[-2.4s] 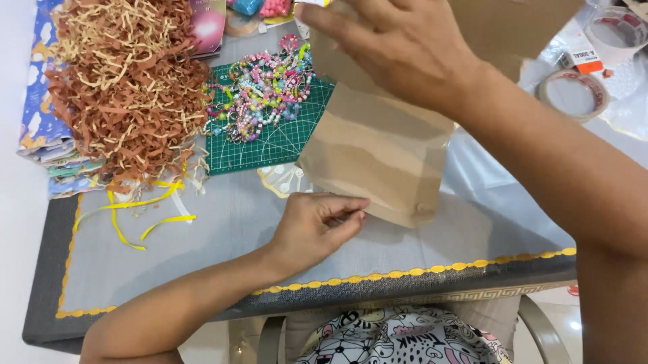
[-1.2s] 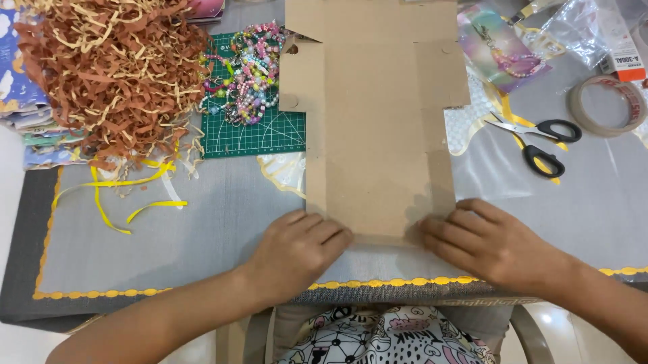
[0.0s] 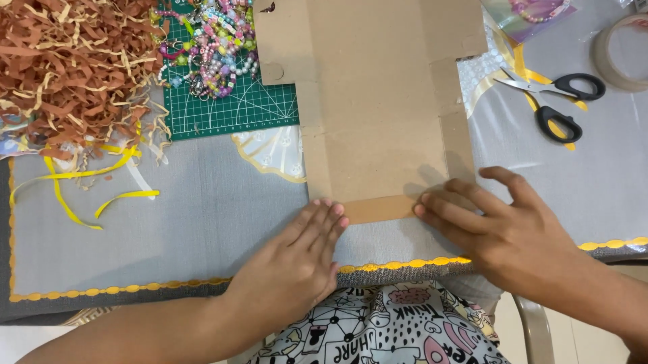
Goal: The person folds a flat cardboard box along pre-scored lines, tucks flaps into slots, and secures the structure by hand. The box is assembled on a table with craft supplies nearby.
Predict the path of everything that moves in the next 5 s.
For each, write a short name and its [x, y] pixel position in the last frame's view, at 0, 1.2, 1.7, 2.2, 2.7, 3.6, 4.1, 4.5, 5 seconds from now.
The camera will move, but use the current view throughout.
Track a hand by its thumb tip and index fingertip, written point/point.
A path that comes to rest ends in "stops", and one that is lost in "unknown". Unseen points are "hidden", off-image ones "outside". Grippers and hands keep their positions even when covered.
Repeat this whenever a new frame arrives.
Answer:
brown cardboard box blank: [377, 81] [382, 89] [386, 94] [385, 76] [390, 61] [383, 54] [391, 57] [387, 65] [447, 132]
left hand: [339, 265]/[346, 218] [338, 242]/[338, 208] [335, 231]/[343, 240] [327, 204]/[320, 193] [321, 96]/[318, 33] [325, 158]/[352, 116] [365, 116]/[350, 33] [365, 124]/[386, 48] [341, 136]/[344, 160]
right hand: [470, 219]/[421, 203] [470, 217]/[459, 212] [468, 227]/[458, 216] [502, 171]/[502, 160] [459, 90]/[488, 63] [444, 148]/[457, 137] [512, 61]/[507, 52] [509, 89]/[478, 56] [438, 225]/[407, 160]

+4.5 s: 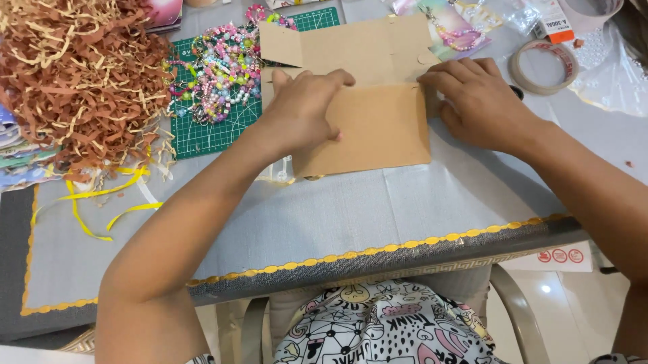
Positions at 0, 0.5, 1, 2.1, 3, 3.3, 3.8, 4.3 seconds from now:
brown cardboard box blank: [352, 93] [391, 130] [409, 127] [384, 134] [377, 129] stops
left hand: [339, 140]/[350, 81] [311, 136]/[315, 154] [274, 202]/[284, 196] [297, 208]/[309, 198] [280, 212]/[284, 202] [274, 206]/[275, 207] [278, 219]/[255, 182] [274, 219]/[224, 109]
right hand: [451, 105]/[422, 82] [400, 210]/[369, 158] [370, 173]/[364, 161] [358, 213]/[335, 198] [332, 221]/[340, 198] [320, 193]/[330, 199] [334, 189]/[333, 165] [307, 170]/[300, 124]

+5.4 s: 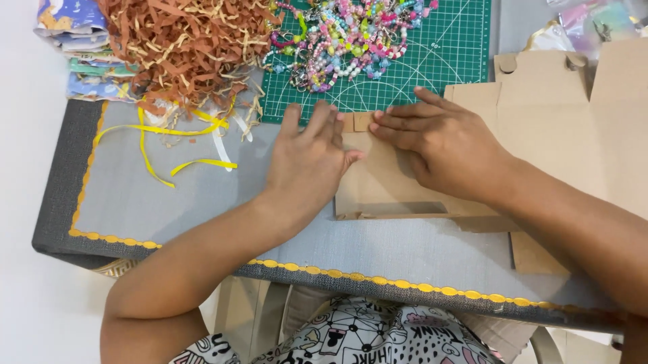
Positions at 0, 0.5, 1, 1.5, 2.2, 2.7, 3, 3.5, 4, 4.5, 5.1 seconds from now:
brown cardboard box blank: [501, 157] [505, 159] [505, 163] [486, 201] [490, 164] [491, 164] [493, 160] [490, 162] [493, 166] [480, 168] [488, 169]
left hand: [363, 156]/[338, 113] [358, 126]/[339, 126] [368, 138]/[374, 119] [374, 147]/[368, 128] [374, 141]/[376, 118] [381, 138]/[368, 127] [442, 163]/[444, 117] [435, 164]/[443, 118] [436, 163]/[442, 117] [443, 160]/[444, 119] [468, 195]/[497, 137]
right hand: [402, 145]/[370, 124] [426, 136]/[376, 121] [469, 99]/[434, 87] [482, 127]/[477, 116] [459, 110]/[454, 109] [454, 129]/[455, 121] [468, 120]/[466, 118] [531, 76]/[544, 25] [594, 67]/[554, 93] [505, 135]/[488, 102] [536, 146]/[517, 140]

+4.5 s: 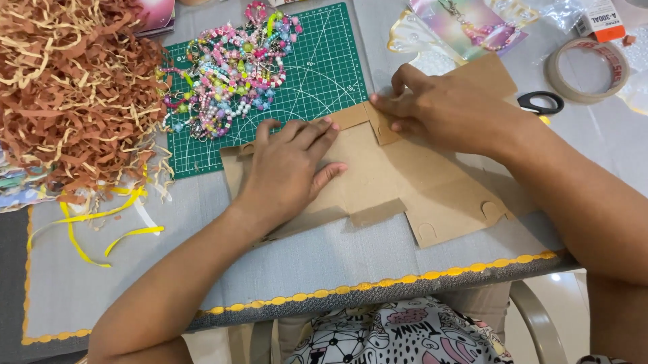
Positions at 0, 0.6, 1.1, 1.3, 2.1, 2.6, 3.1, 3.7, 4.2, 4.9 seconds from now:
brown cardboard box blank: [385, 162] [397, 159] [397, 163] [393, 165] [381, 170] [383, 170] [378, 170] [371, 166] [368, 168] [363, 170]
black-handled scissors: [537, 104] [537, 104] [537, 104] [537, 104] [537, 104] [557, 81] [564, 71] stops
left hand: [346, 166]/[336, 128] [382, 189]/[388, 130] [378, 189]/[387, 131] [377, 190]/[385, 131] [376, 195]/[377, 134] [376, 195]/[372, 136] [376, 195]/[385, 144] [388, 248]/[377, 132] [378, 207]/[372, 118] [369, 208]/[391, 166]
right hand: [397, 125]/[374, 101] [433, 125]/[418, 124] [463, 101]/[461, 24] [461, 109]/[468, 58] [540, 122]/[545, 82] [569, 89]/[601, 70] [492, 233]/[474, 166] [439, 151]/[451, 119] [445, 134]/[439, 122] [447, 117]/[447, 127]

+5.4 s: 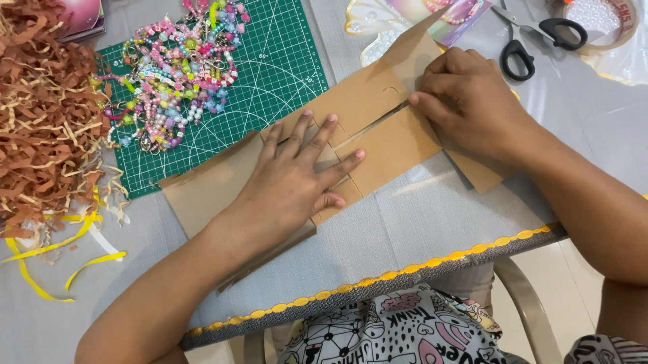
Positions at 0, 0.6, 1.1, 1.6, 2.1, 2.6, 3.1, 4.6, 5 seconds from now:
brown cardboard box blank: [334, 157] [334, 156] [333, 154] [333, 152] [329, 150] [334, 150] [347, 150] [299, 130] [295, 145]
left hand: [346, 202]/[360, 157] [344, 202]/[360, 156] [345, 201]/[360, 156] [345, 200]/[362, 154] [347, 197]/[355, 124] [320, 128]/[315, 83] [315, 88]/[325, 92] [213, 153]/[224, 107] [215, 230]/[250, 204]
right hand: [416, 105]/[420, 103] [491, 156]/[489, 134] [447, 105]/[454, 109] [451, 136]/[453, 141] [459, 112]/[453, 104] [478, 52]/[469, 61] [468, 90]/[511, 1] [415, 190]/[396, 100] [418, 255]/[376, 216]

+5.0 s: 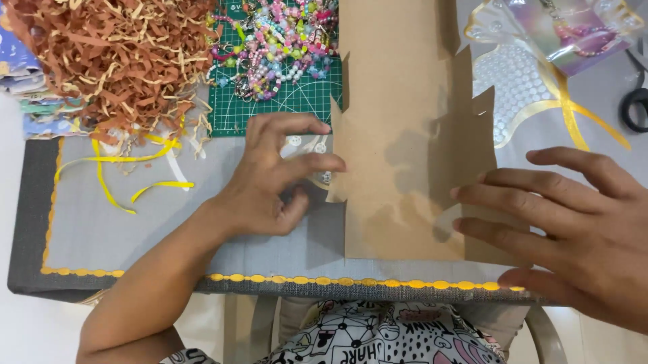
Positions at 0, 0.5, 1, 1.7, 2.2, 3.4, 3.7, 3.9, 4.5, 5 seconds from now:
brown cardboard box blank: [405, 126] [403, 132] [393, 105] [382, 113] [394, 113] [427, 111] [456, 133] [467, 137] [417, 88] [403, 75]
left hand: [294, 186]/[340, 171] [317, 192]/[319, 214] [308, 198]/[321, 194] [297, 186]/[319, 199] [321, 187]/[328, 169] [342, 200]/[355, 176] [348, 170]/[345, 171] [334, 160]/[345, 154] [372, 165]/[377, 111] [382, 137]/[381, 132]
right hand: [498, 269]/[465, 219] [552, 167]/[495, 188] [522, 164]/[502, 181] [463, 161]/[456, 160] [465, 217]/[460, 175] [383, 217]/[395, 209] [461, 278]/[456, 280] [475, 349]/[453, 321] [457, 168]/[485, 172] [459, 142]/[478, 145]

